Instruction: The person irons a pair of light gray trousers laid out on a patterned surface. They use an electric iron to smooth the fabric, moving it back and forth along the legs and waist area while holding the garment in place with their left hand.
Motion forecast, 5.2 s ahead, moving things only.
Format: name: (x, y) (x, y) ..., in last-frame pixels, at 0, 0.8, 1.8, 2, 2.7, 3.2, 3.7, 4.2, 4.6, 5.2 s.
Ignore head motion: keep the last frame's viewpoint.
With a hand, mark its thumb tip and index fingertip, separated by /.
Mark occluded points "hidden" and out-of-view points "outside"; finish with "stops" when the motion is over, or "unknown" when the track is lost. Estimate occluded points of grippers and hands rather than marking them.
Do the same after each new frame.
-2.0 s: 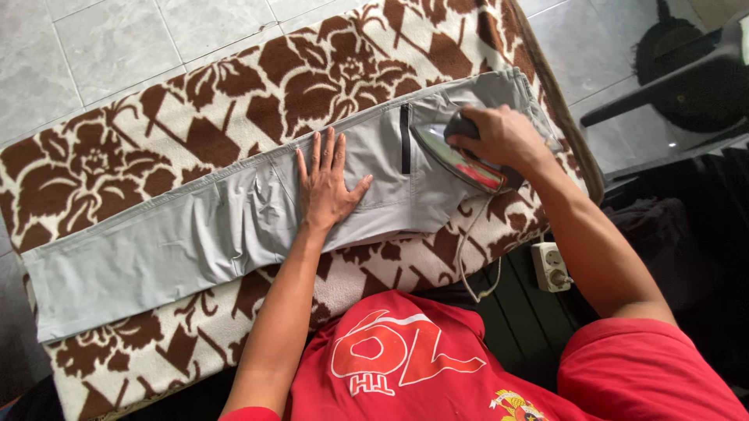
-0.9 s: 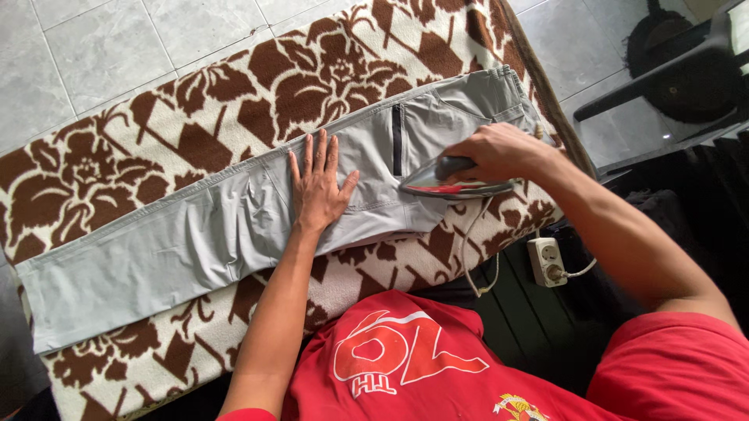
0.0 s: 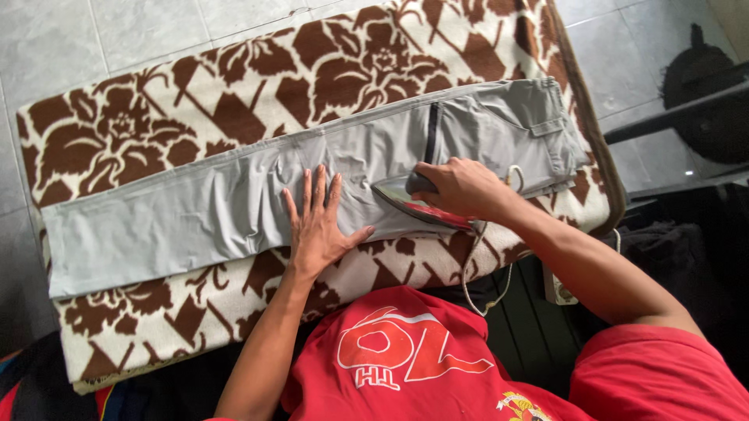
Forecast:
electric iron: (427, 201) (398, 221) (381, 210) (381, 222) (391, 181) (422, 154) (421, 159) (271, 176) (289, 181) (283, 205)
left hand: (374, 231)/(334, 172) (351, 248)/(299, 188) (320, 228)/(295, 190) (317, 227)/(295, 192) (317, 231)/(296, 195) (316, 234)/(294, 196) (321, 244)/(302, 211) (292, 260)/(282, 244) (292, 256)/(286, 253) (276, 263)/(265, 253)
right hand: (413, 199)/(421, 180) (395, 226)/(385, 206) (367, 213)/(374, 196) (370, 229)/(373, 209) (375, 170)/(389, 156) (406, 139)/(427, 124) (399, 140)/(423, 125) (256, 176)/(255, 153) (275, 181)/(279, 170) (269, 209)/(275, 195)

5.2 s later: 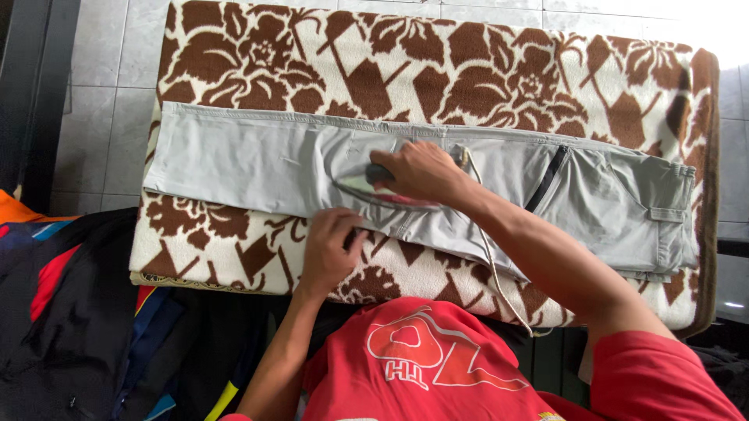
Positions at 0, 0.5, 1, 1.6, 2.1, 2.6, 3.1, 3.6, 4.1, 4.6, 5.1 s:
electric iron: (386, 184) (374, 197) (367, 192) (347, 158) (333, 174) (334, 214) (336, 210) (553, 238) (690, 249) (643, 217) (667, 242)
left hand: (363, 235)/(359, 222) (340, 232)/(336, 222) (337, 231)/(334, 225) (330, 208)/(283, 157) (324, 227)/(266, 156) (247, 180)/(232, 154) (273, 186)/(228, 150) (399, 179)/(377, 136) (567, 258)/(578, 189) (558, 263)/(574, 188) (560, 262)/(575, 185)
right hand: (374, 182)/(383, 171) (362, 192)/(374, 184) (351, 182)/(365, 172) (329, 151)/(347, 131) (323, 167)/(333, 154) (323, 223)/(340, 202) (317, 220)/(327, 199) (553, 231)/(561, 218) (709, 226)/(720, 234) (657, 204)/(672, 212) (683, 226)/(704, 236)

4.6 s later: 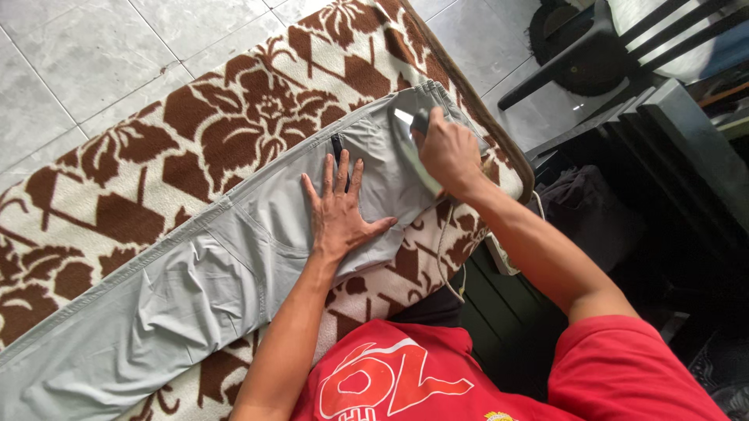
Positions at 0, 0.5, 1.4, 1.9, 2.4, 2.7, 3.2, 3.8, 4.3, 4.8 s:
electric iron: (421, 143) (453, 146) (462, 153) (383, 162) (397, 154) (404, 148) (418, 139) (454, 146) (467, 158) (455, 156)
left hand: (396, 227)/(360, 161) (395, 226)/(356, 159) (379, 204)/(341, 155) (349, 178)/(332, 143) (347, 175)/(329, 141) (347, 174)/(329, 139) (347, 175)/(330, 138) (349, 175)/(331, 138) (346, 174)/(328, 135) (337, 172)/(320, 136)
right hand: (420, 127)/(436, 124) (451, 128)/(470, 123) (460, 128)/(472, 119) (375, 143)/(391, 132) (392, 129)/(407, 123) (400, 121)/(417, 113) (414, 116)/(430, 103) (451, 122)/(469, 110) (469, 138)/(485, 132) (461, 137)/(479, 131)

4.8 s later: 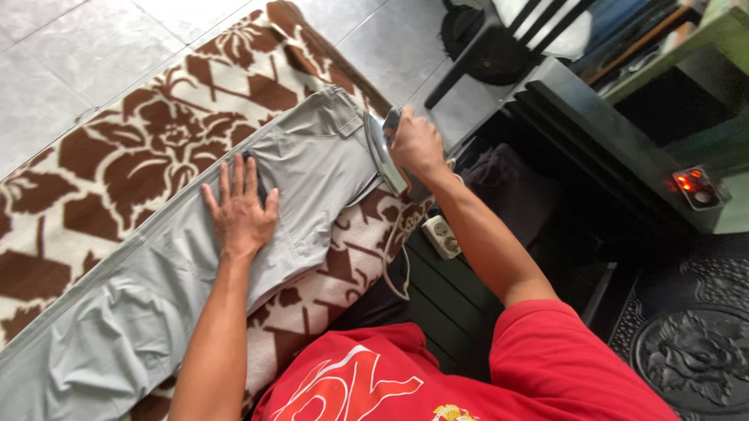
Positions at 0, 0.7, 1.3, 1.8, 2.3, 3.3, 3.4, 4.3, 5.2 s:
electric iron: (390, 150) (405, 162) (468, 128) (450, 85) (368, 19) (317, 31) stops
left hand: (275, 191)/(249, 158) (278, 190)/(250, 156) (282, 190)/(255, 157) (281, 192)/(252, 159) (277, 195)/(248, 161) (278, 195)/(248, 162) (277, 196)/(246, 163) (276, 197)/(244, 165) (273, 271)/(255, 250)
right hand: (391, 130)/(407, 120) (405, 134)/(419, 133) (510, 89)/(496, 128) (494, 78)/(473, 85) outside/(401, 3) (352, 9)/(348, 18) (352, 10)/(350, 18) (344, 22)/(358, 24) (355, 40)/(371, 23)

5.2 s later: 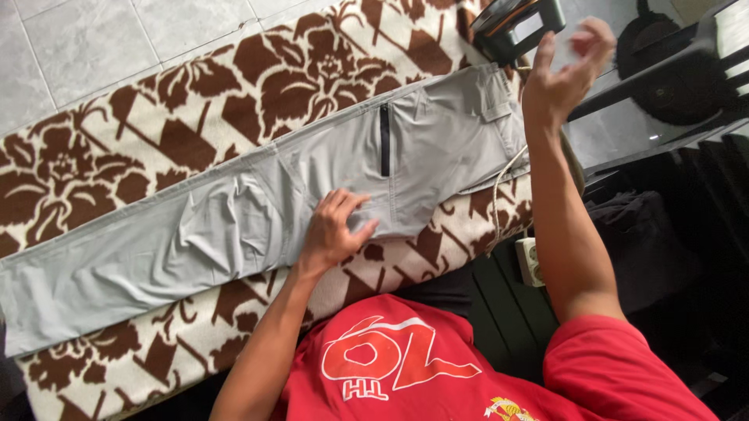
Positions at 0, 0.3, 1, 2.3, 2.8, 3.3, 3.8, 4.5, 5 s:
left hand: (373, 222)/(366, 197) (335, 259)/(327, 240) (328, 243)/(320, 243) (285, 241)/(286, 236) (261, 240)/(255, 230) (238, 189)/(229, 184) (243, 192)/(233, 186) (266, 252)/(263, 249) (278, 267)/(259, 258)
right hand: (545, 43)/(572, 32) (494, 141)/(504, 138) (559, 175)/(578, 162) (496, 142)/(521, 130) (512, 125)/(518, 122) (509, 91)/(534, 80) (368, 229)/(364, 200) (361, 225)/(369, 195) (481, 171)/(475, 144)

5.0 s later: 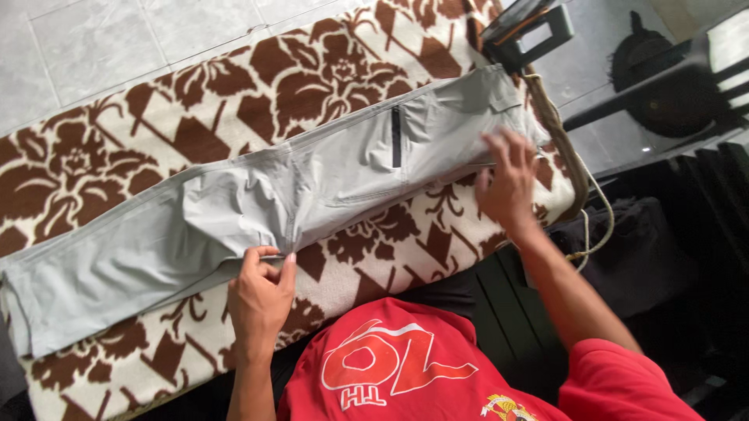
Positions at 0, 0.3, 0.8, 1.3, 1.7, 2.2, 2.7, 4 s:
left hand: (294, 260)/(275, 252) (333, 234)/(328, 188) (352, 223)/(361, 179) (366, 208)/(381, 168) (360, 207)/(389, 170) (372, 206)/(404, 169) (382, 213)/(401, 172) (140, 279)/(154, 261)
right hand: (490, 170)/(485, 144) (504, 141)/(496, 139) (518, 148)/(522, 115) (517, 157)/(528, 142) (524, 142)/(524, 134) (516, 126)/(519, 138) (516, 137)/(541, 119) (375, 145)/(396, 103)

